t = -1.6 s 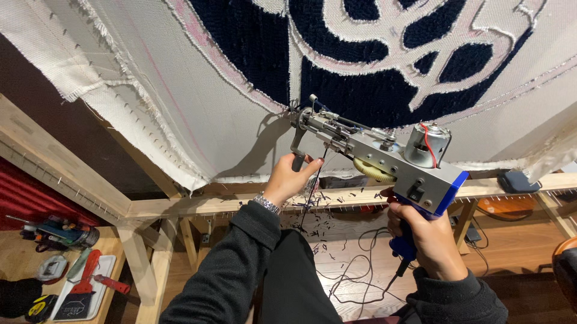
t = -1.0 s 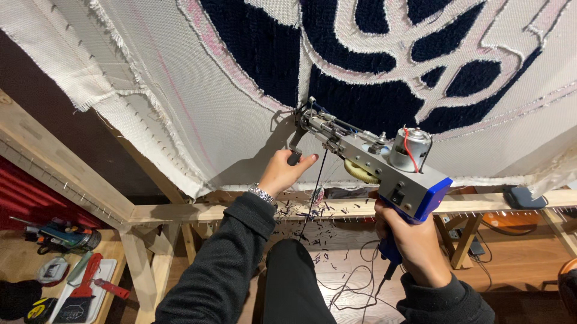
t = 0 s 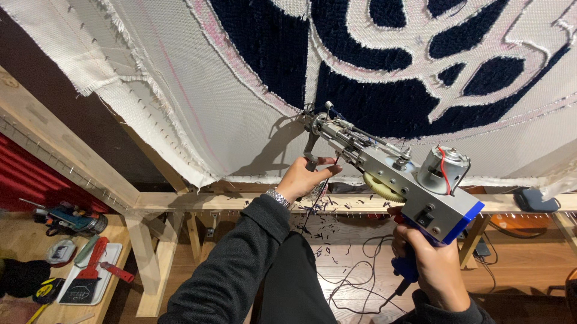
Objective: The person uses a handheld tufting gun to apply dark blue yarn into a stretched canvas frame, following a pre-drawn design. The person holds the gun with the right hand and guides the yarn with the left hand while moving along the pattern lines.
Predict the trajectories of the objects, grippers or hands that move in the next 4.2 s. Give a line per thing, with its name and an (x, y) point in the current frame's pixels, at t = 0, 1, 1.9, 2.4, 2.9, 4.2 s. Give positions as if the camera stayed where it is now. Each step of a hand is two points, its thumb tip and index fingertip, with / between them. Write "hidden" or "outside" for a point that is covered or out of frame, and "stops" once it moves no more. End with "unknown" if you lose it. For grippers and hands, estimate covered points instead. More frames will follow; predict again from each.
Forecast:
silver and blue tufting gun: (410, 186) (392, 168) (393, 170) (395, 169) (398, 166) (412, 150)
dark blue yarn strand: (323, 187) (321, 176) (321, 172) (323, 169) (324, 172) (358, 153)
left hand: (340, 171)/(336, 167) (324, 156)/(301, 166) (323, 154)/(298, 162) (324, 153)/(297, 161) (324, 152)/(294, 158) (329, 135)/(292, 141)
right hand: (400, 231)/(412, 233) (390, 212)/(380, 207) (388, 214)/(380, 207) (390, 216)/(387, 216) (391, 214)/(384, 213) (405, 201)/(401, 190)

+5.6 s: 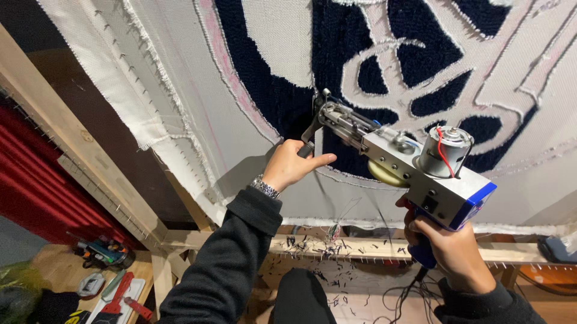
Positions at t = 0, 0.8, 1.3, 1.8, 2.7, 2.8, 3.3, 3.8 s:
silver and blue tufting gun: (415, 171) (420, 166) (458, 193) (460, 226) (423, 233) (418, 231) (413, 228) (402, 217)
dark blue yarn strand: (377, 198) (366, 183) (355, 202) (361, 230) (345, 239) (342, 238) (337, 233) (333, 225)
left hand: (336, 161)/(301, 166) (337, 154)/(315, 161) (361, 182)/(367, 178) (369, 213)/(375, 214) (354, 225)/(358, 226) (354, 225)/(357, 224) (353, 223)/(354, 224) (341, 209)/(340, 206)
right hand: (411, 223)/(402, 210) (414, 221)/(403, 195) (455, 251)/(435, 221) (491, 291)/(464, 281) (431, 289)/(434, 289) (428, 287)/(430, 293) (418, 284)/(421, 280) (406, 269)/(399, 268)

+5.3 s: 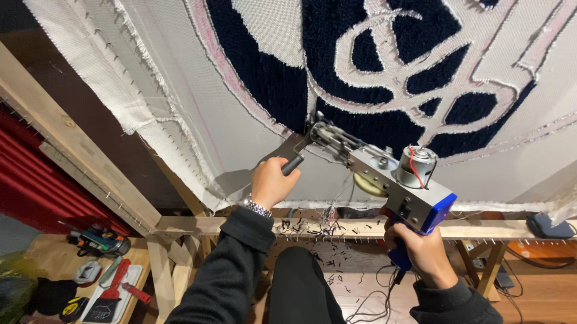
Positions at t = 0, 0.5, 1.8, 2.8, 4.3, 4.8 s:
silver and blue tufting gun: (393, 182) (398, 171) (407, 145) (427, 154) (434, 208) (408, 212)
dark blue yarn strand: (350, 187) (331, 174) (329, 177) (337, 168) (351, 193) (347, 201)
left hand: (296, 175)/(284, 184) (296, 168)/(284, 176) (295, 142)/(283, 154) (353, 171)/(333, 154) (351, 211)/(344, 217) (350, 219)/(343, 220)
right hand: (392, 228)/(385, 219) (398, 221)/(392, 211) (405, 202)/(396, 189) (424, 218)/(414, 194) (433, 264)/(439, 262) (413, 267)/(409, 258)

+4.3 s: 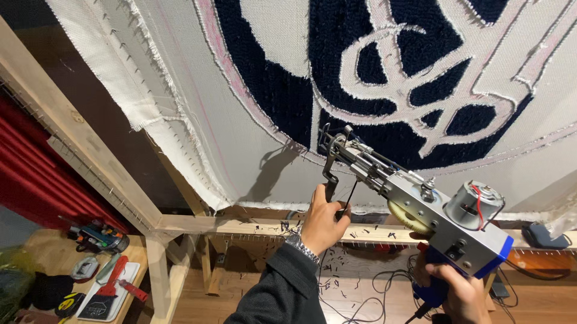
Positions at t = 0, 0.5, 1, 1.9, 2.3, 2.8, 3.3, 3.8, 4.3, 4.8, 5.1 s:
silver and blue tufting gun: (431, 216) (405, 218) (401, 215) (404, 218) (403, 218) (396, 212) (384, 197) (389, 195) (391, 187) (396, 179) (398, 173)
dark blue yarn strand: (350, 198) (346, 206) (342, 205) (344, 205) (343, 206) (334, 198) (325, 196) (337, 198) (332, 193) (337, 189) (323, 188)
left hand: (349, 216)/(342, 222) (348, 224)/(341, 224) (350, 221)/(336, 223) (346, 219)/(339, 221) (346, 220)/(335, 222) (341, 215)/(334, 215) (324, 194)/(322, 193) (327, 194)/(315, 185) (328, 186)/(313, 179) (328, 177)/(311, 169) (328, 171)/(311, 164)
right hand: (428, 271)/(434, 269) (409, 273)/(405, 264) (403, 269)/(400, 262) (405, 272)/(402, 265) (405, 272)/(400, 264) (396, 266)/(392, 259) (376, 236)/(379, 239) (385, 238)/(379, 234) (389, 236)/(379, 228) (393, 227)/(384, 218) (394, 222)/(386, 215)

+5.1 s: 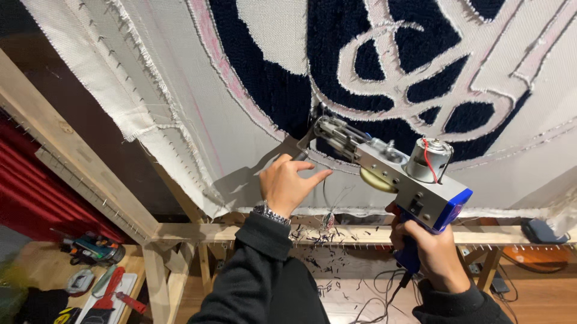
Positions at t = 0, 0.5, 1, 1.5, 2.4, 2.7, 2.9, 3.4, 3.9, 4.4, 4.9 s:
silver and blue tufting gun: (402, 176) (406, 166) (410, 160) (413, 156) (461, 204) (441, 216) (440, 218) (448, 221) (445, 224) (438, 224) (421, 226)
dark blue yarn strand: (325, 193) (342, 197) (349, 194) (358, 192) (368, 169) (358, 190) (353, 215) (360, 215) (364, 218) (361, 218) (336, 232)
left hand: (330, 176)/(313, 169) (330, 164)/(312, 160) (331, 155)/(311, 152) (330, 150)/(311, 146) (372, 175)/(370, 173) (368, 200)/(360, 200) (354, 200)/(345, 211) (304, 139)/(307, 141) (318, 159)/(308, 163) (331, 191)/(320, 190) (357, 215)/(354, 210)
right hand: (400, 227)/(392, 219) (403, 220)/(395, 210) (406, 216)/(399, 206) (406, 215)/(403, 201) (466, 275)/(450, 265) (438, 274)/(445, 278) (441, 279)/(449, 279) (444, 282)/(451, 283) (444, 287)/(449, 287) (441, 288)/(443, 287) (430, 289)/(433, 289)

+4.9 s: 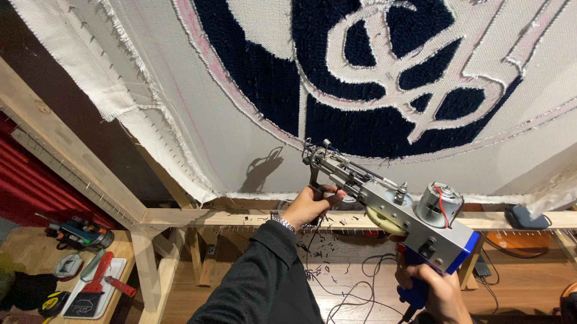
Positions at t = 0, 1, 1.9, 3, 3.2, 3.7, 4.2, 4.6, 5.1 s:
silver and blue tufting gun: (404, 212) (393, 203) (377, 185) (382, 176) (385, 174) (387, 167) (393, 155) (397, 145) (401, 138)
dark blue yarn strand: (321, 218) (315, 206) (317, 190) (324, 179) (321, 174) (354, 180) (321, 167) (365, 179) (342, 171)
left hand: (342, 201)/(339, 196) (331, 195)/(322, 186) (313, 184)/(309, 189) (297, 170)/(288, 186) (298, 168)/(290, 183) (296, 160)/(285, 175) (296, 150)/(280, 166) (296, 143)/(283, 159) (294, 135)/(280, 152)
right hand: (410, 273)/(413, 273) (397, 259)/(396, 253) (379, 235)/(376, 228) (381, 221)/(371, 215) (385, 222)/(374, 213) (387, 216)/(380, 209) (393, 206)/(382, 194) (397, 199)/(388, 186) (396, 198)/(388, 183)

